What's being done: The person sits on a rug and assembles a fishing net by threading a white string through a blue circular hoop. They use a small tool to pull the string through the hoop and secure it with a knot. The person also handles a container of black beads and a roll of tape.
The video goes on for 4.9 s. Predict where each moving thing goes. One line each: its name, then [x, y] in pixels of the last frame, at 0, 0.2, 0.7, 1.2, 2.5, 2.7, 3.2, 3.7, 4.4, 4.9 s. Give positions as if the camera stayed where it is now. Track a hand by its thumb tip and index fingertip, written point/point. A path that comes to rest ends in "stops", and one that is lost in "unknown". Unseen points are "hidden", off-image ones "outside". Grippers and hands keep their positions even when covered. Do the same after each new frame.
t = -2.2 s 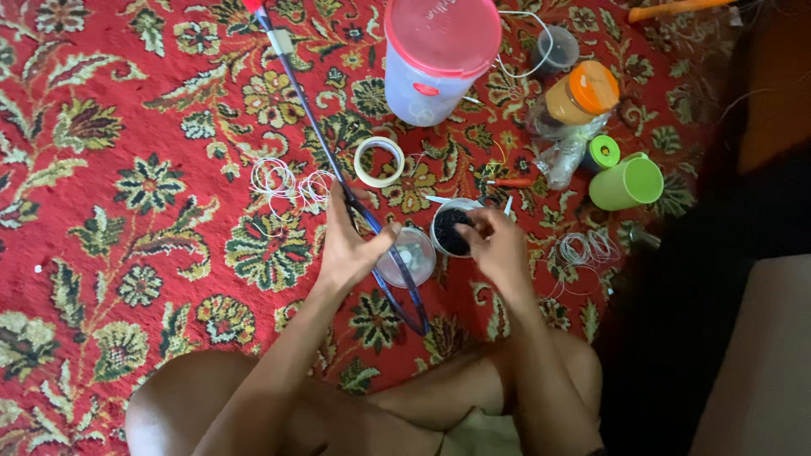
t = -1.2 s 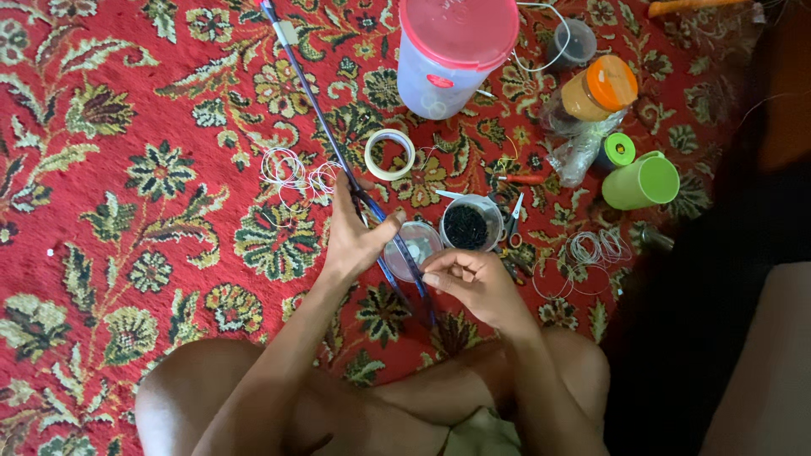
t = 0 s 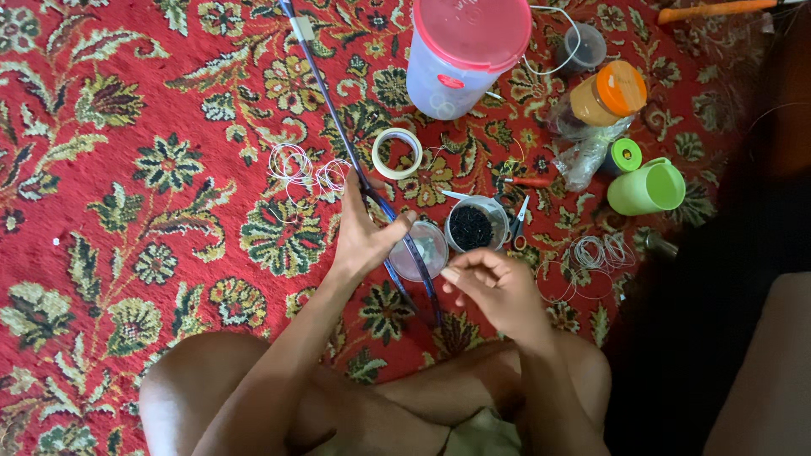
right hand: [452, 281]/[449, 277] [448, 278]/[447, 271] [437, 280]/[448, 245] [435, 282]/[444, 254] [424, 270]/[426, 257] [423, 270]/[426, 257] [485, 223]/[489, 219] [470, 225]/[474, 226] [438, 271]/[432, 263] [438, 283]/[437, 268]

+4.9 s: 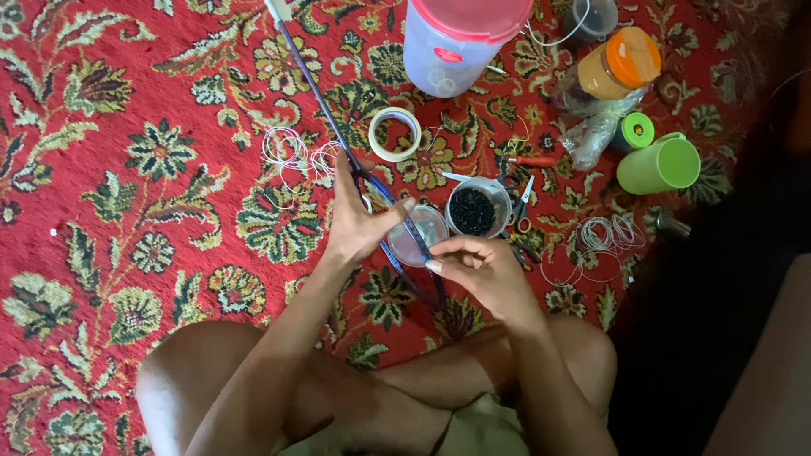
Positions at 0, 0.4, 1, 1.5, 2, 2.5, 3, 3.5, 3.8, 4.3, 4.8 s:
left hand: [412, 208]/[347, 151] [413, 206]/[349, 149] [404, 198]/[343, 149] [402, 193]/[338, 150] [403, 192]/[339, 149] [399, 190]/[334, 149] [406, 200]/[339, 151] [408, 203]/[346, 150] [401, 194]/[343, 151] stops
right hand: [433, 269]/[432, 254] [427, 268]/[429, 256] [468, 217]/[466, 219] [466, 220]/[469, 221] [481, 201]/[486, 200] [431, 266]/[429, 255] [436, 271]/[436, 261] [453, 249]/[454, 239] [470, 225]/[470, 225] [469, 225]/[463, 216] [434, 270]/[432, 261]

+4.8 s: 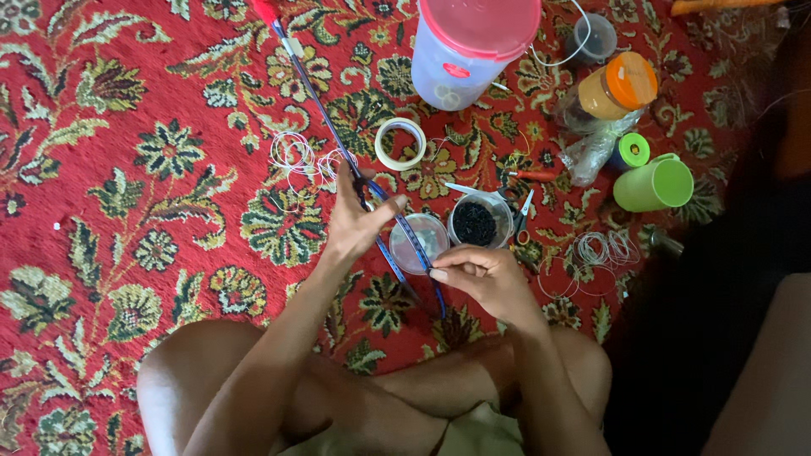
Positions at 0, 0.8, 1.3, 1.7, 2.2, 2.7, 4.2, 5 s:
left hand: [407, 200]/[350, 158] [410, 205]/[353, 161] [405, 197]/[347, 157] [405, 196]/[344, 157] [410, 203]/[353, 158] [411, 209]/[358, 159] [421, 217]/[386, 167] [420, 215]/[385, 165]
right hand: [437, 275]/[435, 266] [484, 230]/[489, 218] [479, 248]/[479, 237] [435, 284]/[438, 271] [428, 287]/[434, 276] [428, 299]/[431, 274] [472, 230]/[471, 234] [432, 276]/[431, 273]

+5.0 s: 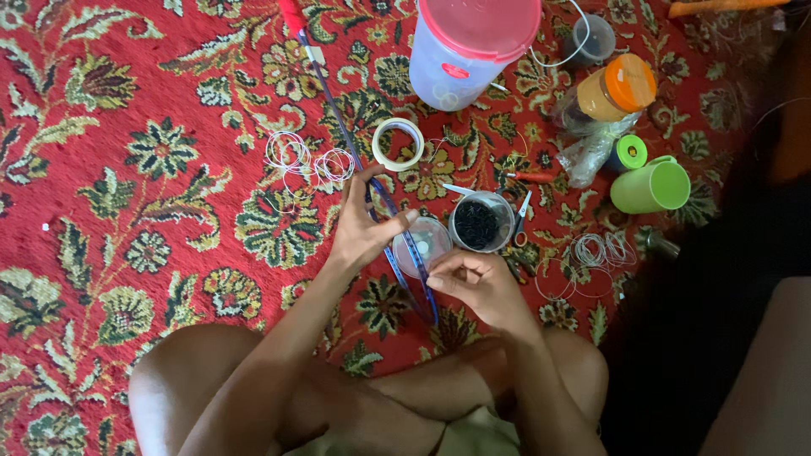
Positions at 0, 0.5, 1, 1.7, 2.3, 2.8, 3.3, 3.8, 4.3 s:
blue badminton racket with red and white grip: [365, 179] [365, 176] [369, 178] [373, 175] [368, 181] [369, 181] [371, 181] [378, 162] [394, 135]
left hand: [418, 218]/[382, 167] [418, 220]/[383, 169] [420, 219]/[388, 168] [415, 212]/[384, 167] [404, 203]/[376, 164] [403, 196]/[369, 159] [405, 195]/[371, 160] [382, 198]/[366, 152] [433, 272]/[442, 260]
right hand: [429, 281]/[429, 277] [429, 292]/[435, 282] [428, 283]/[427, 274] [473, 244]/[470, 230] [471, 232]/[476, 235] [474, 226]/[478, 229] [446, 294]/[447, 295] [460, 268]/[461, 269] [506, 247]/[510, 240]

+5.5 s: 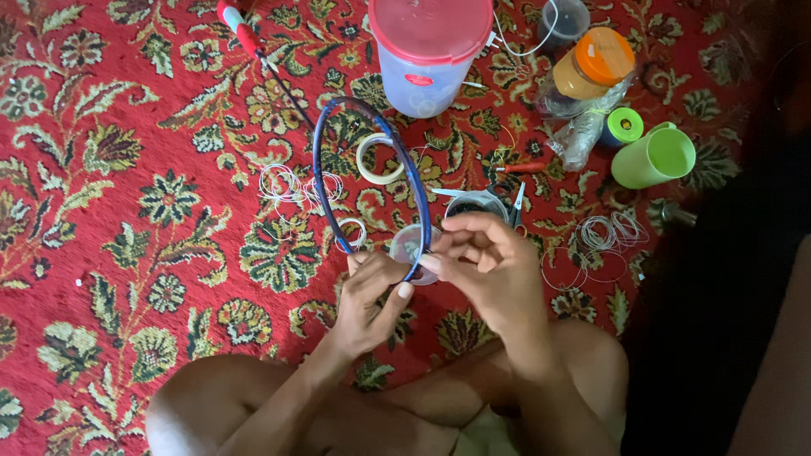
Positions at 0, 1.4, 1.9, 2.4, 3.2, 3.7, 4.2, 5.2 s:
blue badminton racket with red and white grip: [340, 155] [336, 149] [333, 147] [329, 150] [326, 152] [326, 154] [316, 159] [317, 156]
left hand: [407, 284]/[414, 278] [399, 264]/[403, 262] [407, 263]/[401, 246] [408, 263]/[405, 246] [410, 260]/[408, 242] [411, 265]/[408, 247] [407, 264]/[397, 272] [397, 269]/[402, 271]
right hand: [430, 262]/[443, 225] [463, 233]/[467, 246] [469, 235]/[461, 236] [445, 242]/[444, 236] [439, 240]/[449, 227] [441, 237]/[453, 236] [442, 236]/[436, 220] [406, 267]/[405, 260]

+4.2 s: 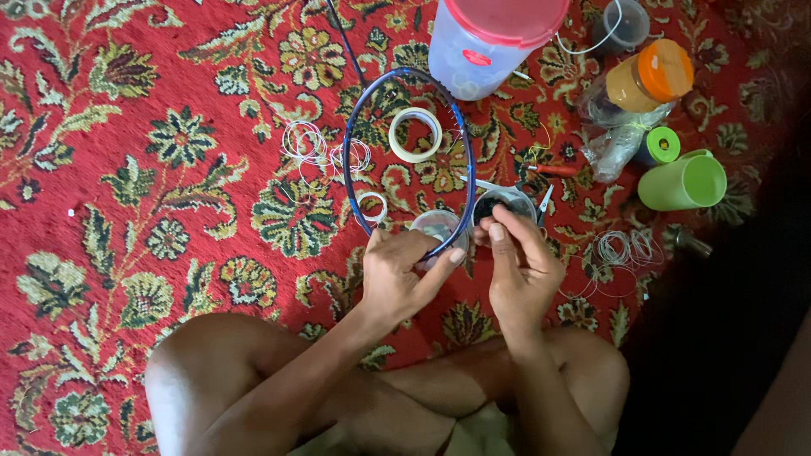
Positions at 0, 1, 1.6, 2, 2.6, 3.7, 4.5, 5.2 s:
blue badminton racket with red and white grip: [378, 124] [378, 121] [383, 121] [394, 107] [399, 201] [392, 230] stops
small dark-handled cutting pliers: hidden [542, 261] [542, 261] [542, 261] [542, 261] [540, 258] [526, 245] [458, 235]
left hand: [455, 252]/[441, 258] [442, 254]/[447, 258] [451, 265]/[453, 267] [423, 216]/[425, 206] [405, 201]/[426, 176] [429, 218]/[427, 203] [426, 208]/[443, 196] [429, 218]/[449, 209]
right hand: [497, 228]/[494, 211] [450, 255]/[452, 247] [450, 261]/[463, 227] [480, 251]/[477, 228] [597, 243]/[596, 221] [515, 270]/[538, 248] [494, 263]/[500, 229] [432, 260]/[429, 240]

